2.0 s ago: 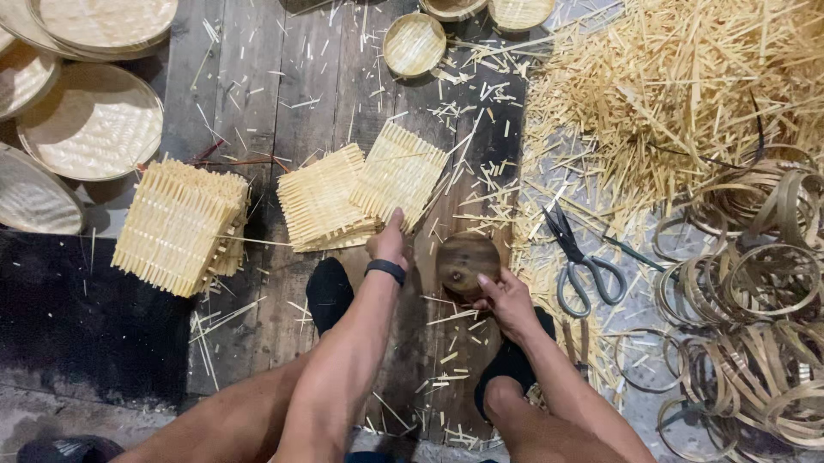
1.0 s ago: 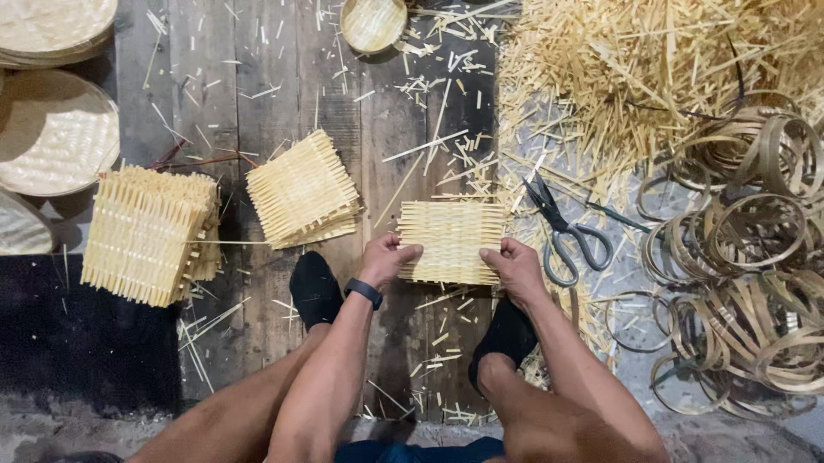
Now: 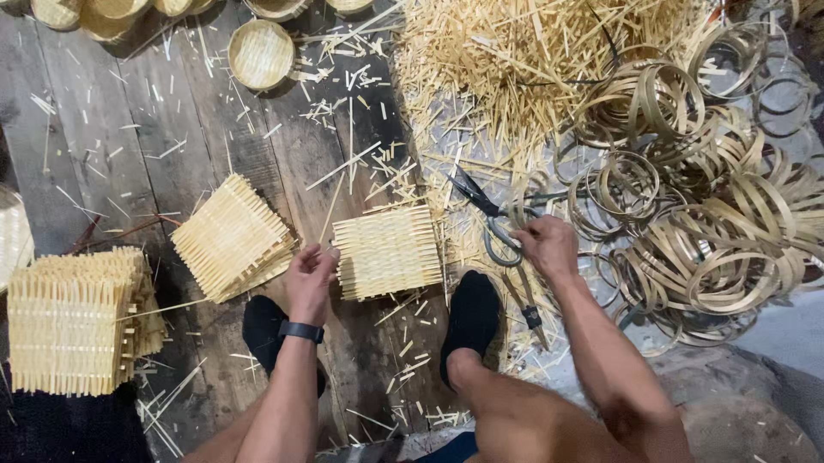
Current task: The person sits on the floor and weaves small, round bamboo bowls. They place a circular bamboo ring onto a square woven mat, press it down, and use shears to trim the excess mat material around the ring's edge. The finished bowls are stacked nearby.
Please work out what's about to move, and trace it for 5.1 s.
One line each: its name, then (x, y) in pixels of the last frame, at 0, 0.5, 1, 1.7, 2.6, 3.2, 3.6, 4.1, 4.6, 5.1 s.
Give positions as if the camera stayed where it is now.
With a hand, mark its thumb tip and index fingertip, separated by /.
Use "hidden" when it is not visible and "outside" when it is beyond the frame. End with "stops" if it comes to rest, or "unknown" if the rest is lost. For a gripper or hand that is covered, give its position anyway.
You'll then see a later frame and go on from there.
thin bamboo ring: (534, 206) (507, 250) (429, 289) (421, 318) (418, 283) (405, 263) (402, 248) stops
thin bamboo ring: (538, 202) (528, 217) stops
left hand: (333, 254)/(319, 247) (397, 240)/(393, 219) (406, 252)/(423, 247) (367, 230)/(391, 275) (381, 235)/(378, 256) (369, 248)/(365, 241) (370, 250)/(365, 241) (370, 245)/(365, 239) (373, 247)/(368, 239) (373, 254)/(366, 245)
right hand: (514, 233)/(523, 232) (516, 213)/(499, 227) (422, 254)/(427, 243) (397, 276)/(395, 269) (449, 232)/(442, 269) (450, 237)/(454, 232) (431, 236)/(438, 228) (432, 236)/(439, 232) (434, 236)/(440, 230) (425, 239)/(436, 230)

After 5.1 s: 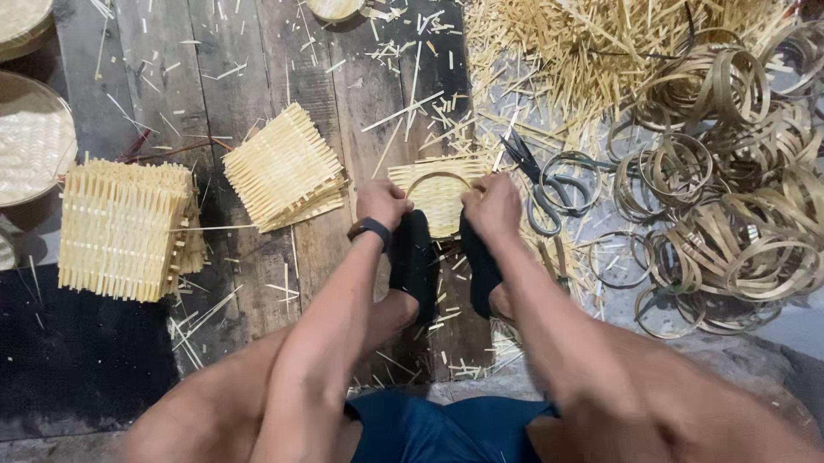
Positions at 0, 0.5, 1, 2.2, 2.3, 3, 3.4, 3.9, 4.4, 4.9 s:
square woven bamboo mat: (440, 197) (453, 199) (455, 197) (445, 201) (446, 204) (450, 195) (445, 195) (448, 187) stops
thin bamboo ring: (570, 183) (570, 183) (570, 183) (570, 183) (570, 183) (579, 176) (583, 141) (591, 141) stops
large metal shears: (539, 183) (539, 183) (539, 183) (539, 183) (539, 183) (539, 183) (539, 183) (536, 180) (518, 200) (508, 188)
left hand: (408, 205)/(401, 196) (440, 174)/(440, 166) (438, 171)/(438, 166) (434, 170)/(429, 177) (434, 173)/(429, 180) (432, 233)/(439, 222) (440, 214)/(426, 180) (426, 211)/(443, 177) (454, 206)/(424, 183) (452, 211)/(439, 182)
right hand: (466, 192)/(477, 185) (438, 234)/(442, 232) (433, 232)/(430, 248) (463, 185)/(471, 197) (463, 185)/(470, 199) (568, 196)/(577, 188) (577, 172)/(579, 171) (543, 219)/(555, 196) (510, 225)/(535, 211) (510, 211)/(528, 196)

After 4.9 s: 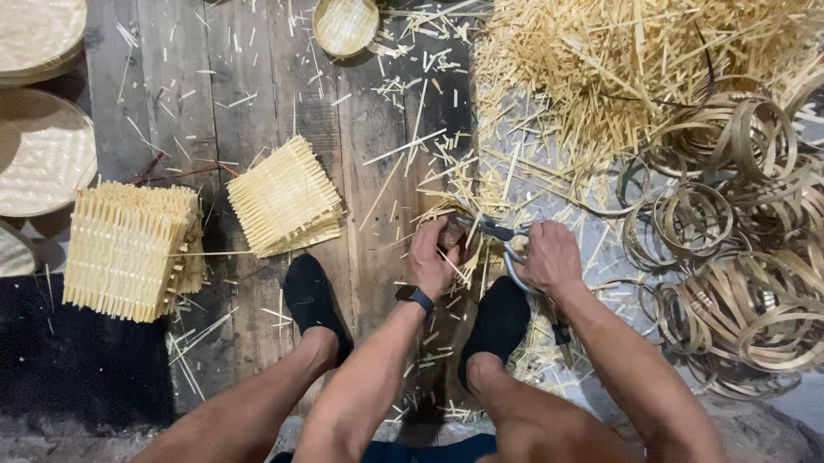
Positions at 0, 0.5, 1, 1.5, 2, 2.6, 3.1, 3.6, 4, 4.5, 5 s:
square woven bamboo mat: (449, 233) (443, 234) (441, 235) (438, 237) (439, 236) (438, 238) (440, 236) (442, 236) (444, 238) (448, 253) (445, 260)
round wooden mold with handle: (449, 234) (441, 234) (445, 235) (443, 240) (441, 239) (437, 238) (438, 237) (442, 236) (444, 238) (447, 258) (443, 261)
large metal shears: (509, 237) (515, 236) (515, 238) (509, 235) (509, 233) (501, 233) (507, 233) (512, 234) (519, 229) (545, 215) (545, 215)
left hand: (453, 249)/(441, 218) (448, 248)/(442, 218) (453, 250)/(439, 219) (448, 258)/(454, 228) (453, 256)/(441, 225) (449, 256)/(443, 223) (451, 255)/(449, 225) (446, 261)/(453, 227) (437, 263)/(460, 238) (441, 226)/(437, 226) (434, 229)/(432, 229)
right hand: (516, 251)/(538, 237) (531, 248)/(542, 235) (526, 251)/(543, 239) (521, 251)/(539, 234) (514, 253)/(537, 234) (521, 244)/(530, 236) (517, 248)/(534, 234) (527, 244)/(542, 238) (535, 244)/(547, 244) (471, 247)/(479, 237) (463, 246)/(468, 248)

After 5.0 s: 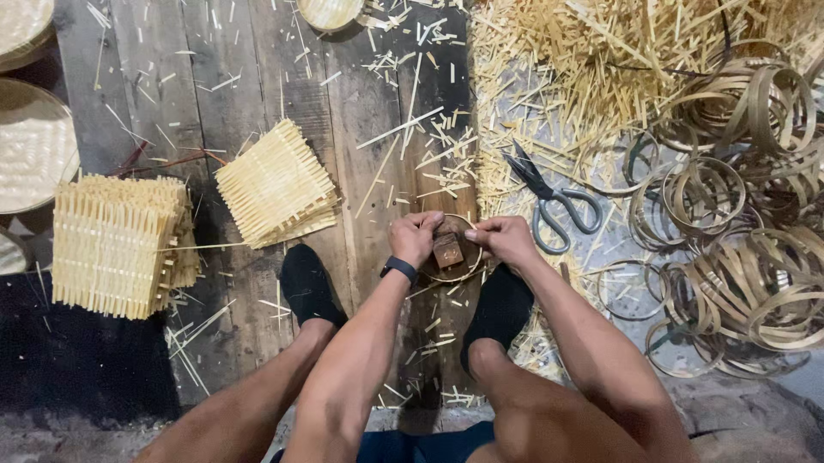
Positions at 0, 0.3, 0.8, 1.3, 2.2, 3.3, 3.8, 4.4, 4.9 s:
square woven bamboo mat: (274, 180) (274, 180) (274, 180) (274, 180) (274, 180) (338, 164) (442, 222) (443, 218) (465, 237)
round wooden mold with handle: (448, 248) (455, 231) (457, 242) (450, 235) (446, 227) (438, 222) hidden hidden hidden
thin bamboo ring: (623, 162) (623, 162) (623, 162) (623, 162) (623, 162) (623, 162) (623, 162) (623, 162) (650, 167)
left hand: (438, 216)/(436, 215) (428, 242)/(436, 239) (432, 237)/(433, 224) (428, 209)/(433, 210) (423, 219)/(412, 204) (306, 185)/(304, 187) (412, 229)/(400, 214) (411, 229)/(393, 215) (412, 215)/(392, 190)
right hand: (468, 232)/(473, 234) (478, 241)/(482, 249) (482, 235)/(485, 251) (475, 242)/(475, 247) (469, 234)/(466, 232) (486, 214)/(478, 214) (472, 218)/(477, 208) (562, 187)/(574, 181) (613, 182)/(612, 176)

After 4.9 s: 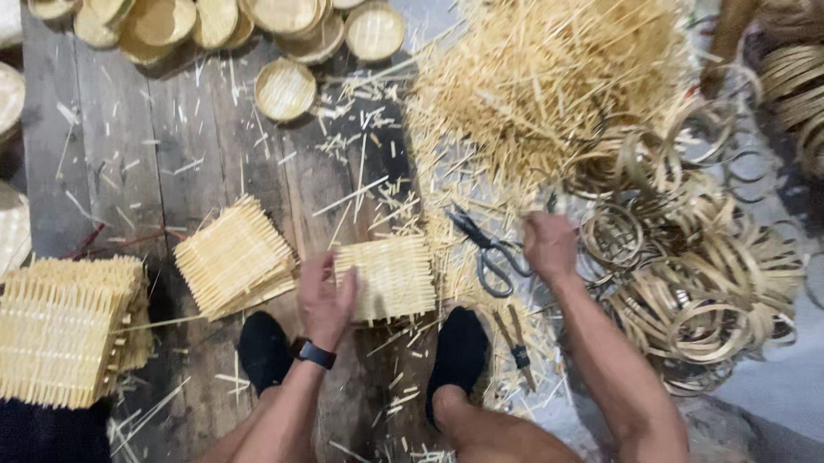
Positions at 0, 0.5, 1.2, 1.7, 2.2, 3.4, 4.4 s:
thin bamboo ring: (547, 212) (462, 319) (416, 295) (401, 265) (407, 269) (407, 258) (408, 258)
left hand: (354, 270)/(333, 249) (401, 241)/(410, 272) (350, 228)/(382, 258) (362, 227)/(368, 245) (366, 227)/(374, 246) (375, 261)/(372, 257) (381, 256)/(375, 251)
right hand: (525, 227)/(524, 222) (436, 278)/(441, 270) (377, 267)/(388, 250) (436, 225)/(423, 253) (441, 223)/(443, 258) (435, 250)/(442, 242) (437, 249)/(442, 245)

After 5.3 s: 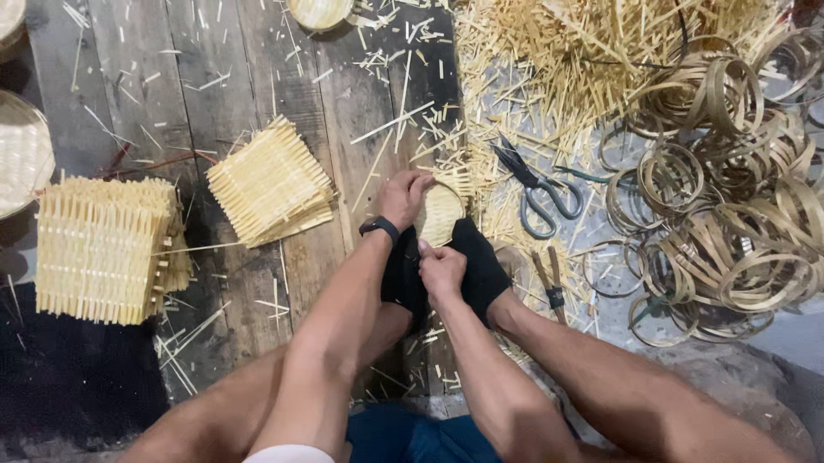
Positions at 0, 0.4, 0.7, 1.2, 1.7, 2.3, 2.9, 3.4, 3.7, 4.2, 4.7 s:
square woven bamboo mat: (439, 210) (431, 210) (426, 211) (425, 183) (409, 212) (420, 206) (427, 208) (421, 208) (426, 207) (421, 207) (419, 205)
round wooden mold with handle: hidden hidden hidden (422, 191) (407, 213) (420, 208) (428, 216) (420, 213) stops
large metal shears: (534, 186) (534, 186) (534, 186) (534, 186) (512, 197) (504, 219) (484, 209) stops
left hand: (426, 177)/(427, 175) (422, 178)/(417, 182) (414, 179)/(412, 185) (413, 188)/(411, 177) (427, 226)/(407, 194) (421, 228)/(421, 194) (422, 235)/(439, 202) (430, 228)/(415, 194) (431, 233)/(427, 203) (418, 229)/(428, 197) (425, 227)/(419, 195)
right hand: (419, 240)/(420, 258) (451, 189)/(458, 200) (448, 192)/(458, 211) (610, 177)/(631, 176) (522, 231)/(537, 208) (503, 237)/(522, 222) (493, 226)/(512, 208) (502, 217)/(509, 204) (496, 221)/(511, 205) (502, 220)/(512, 205) (502, 218)/(515, 202)

